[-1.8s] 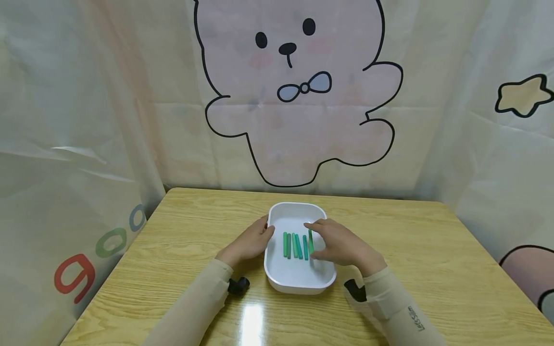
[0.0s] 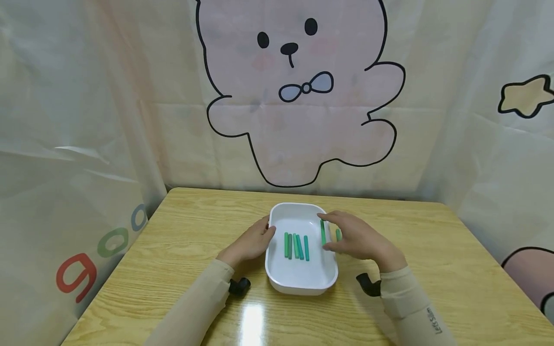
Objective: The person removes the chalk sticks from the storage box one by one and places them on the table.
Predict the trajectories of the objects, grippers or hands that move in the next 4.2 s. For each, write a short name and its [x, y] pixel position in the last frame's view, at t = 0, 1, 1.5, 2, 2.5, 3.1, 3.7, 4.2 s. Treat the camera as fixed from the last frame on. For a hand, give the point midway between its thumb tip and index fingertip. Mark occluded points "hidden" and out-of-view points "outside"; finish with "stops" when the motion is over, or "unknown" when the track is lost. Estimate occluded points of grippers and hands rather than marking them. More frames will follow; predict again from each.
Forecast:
light green chalk stick: [323, 233] [336, 227] [341, 229] [345, 229] [348, 231] [352, 233] [354, 236] [355, 238]
right hand: [325, 233] [339, 227] [344, 227] [347, 228] [350, 230] [353, 232] [355, 235] [356, 237]

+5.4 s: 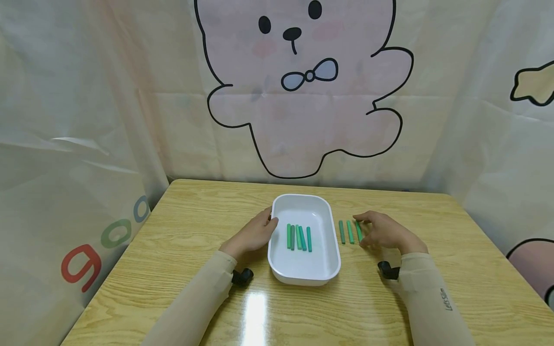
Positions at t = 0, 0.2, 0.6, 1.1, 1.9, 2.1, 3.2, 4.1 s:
right hand: [360, 232] [359, 232] [360, 232] [358, 229] [355, 222] [354, 221] [347, 216] [337, 220]

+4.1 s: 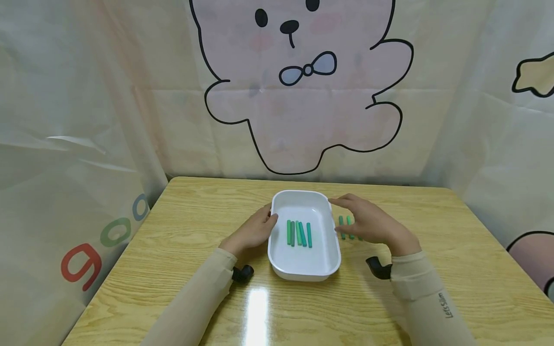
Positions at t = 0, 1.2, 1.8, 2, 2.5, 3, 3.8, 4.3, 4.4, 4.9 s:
right hand: [337, 216] [327, 222] [325, 224] [323, 225] [322, 227] [320, 228] [317, 230] [315, 230] stops

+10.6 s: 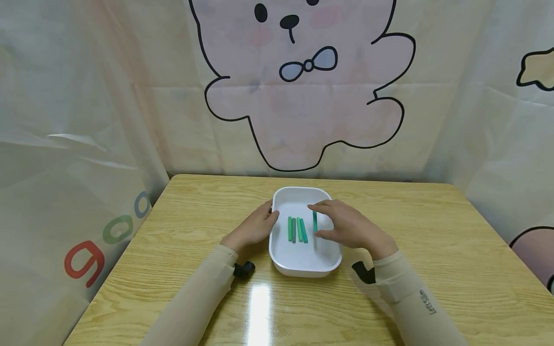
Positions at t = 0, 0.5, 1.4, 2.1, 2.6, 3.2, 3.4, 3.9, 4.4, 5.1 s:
teal chalk stick: [315, 222] [318, 219] [329, 211] [337, 208] [342, 207] [346, 209] [348, 210] [350, 212] [354, 214] [360, 217]
right hand: [316, 222] [319, 219] [330, 212] [340, 207] [345, 208] [349, 209] [349, 210] [352, 212] [355, 214] [361, 215]

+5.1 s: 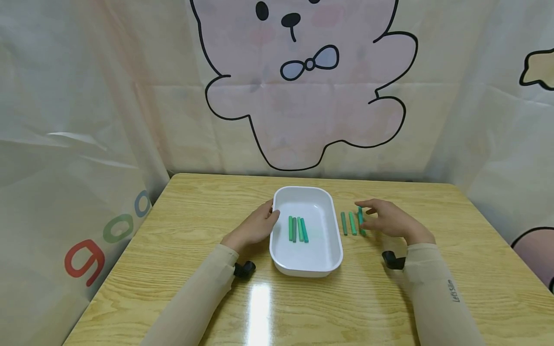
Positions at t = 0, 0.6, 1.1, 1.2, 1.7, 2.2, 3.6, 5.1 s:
right hand: [362, 215] [368, 218] [369, 220] [369, 220] [369, 221] [366, 218] [340, 210] [315, 220]

